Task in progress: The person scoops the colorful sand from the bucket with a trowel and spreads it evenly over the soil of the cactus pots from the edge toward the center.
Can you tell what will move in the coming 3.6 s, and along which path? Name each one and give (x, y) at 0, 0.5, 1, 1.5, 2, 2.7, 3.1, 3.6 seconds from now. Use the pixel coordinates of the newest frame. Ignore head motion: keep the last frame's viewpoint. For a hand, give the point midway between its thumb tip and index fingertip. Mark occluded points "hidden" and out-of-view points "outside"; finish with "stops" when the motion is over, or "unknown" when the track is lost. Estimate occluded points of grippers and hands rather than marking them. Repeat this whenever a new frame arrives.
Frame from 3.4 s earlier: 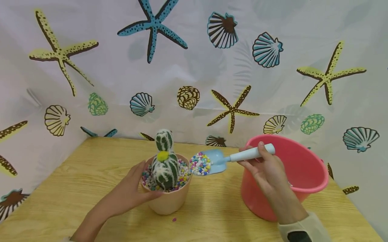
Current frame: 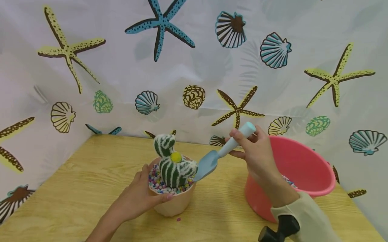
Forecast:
light blue trowel: (219, 155) (215, 157) (224, 154) (259, 144) (294, 143) (298, 159) (299, 165) (302, 167)
right hand: (220, 130) (216, 134) (227, 131) (263, 121) (299, 124) (296, 136) (291, 142) (301, 146)

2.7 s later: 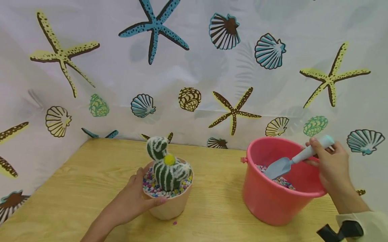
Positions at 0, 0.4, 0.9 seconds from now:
light blue trowel: (294, 160) (296, 166) (299, 168)
right hand: (292, 136) (288, 143) (298, 146)

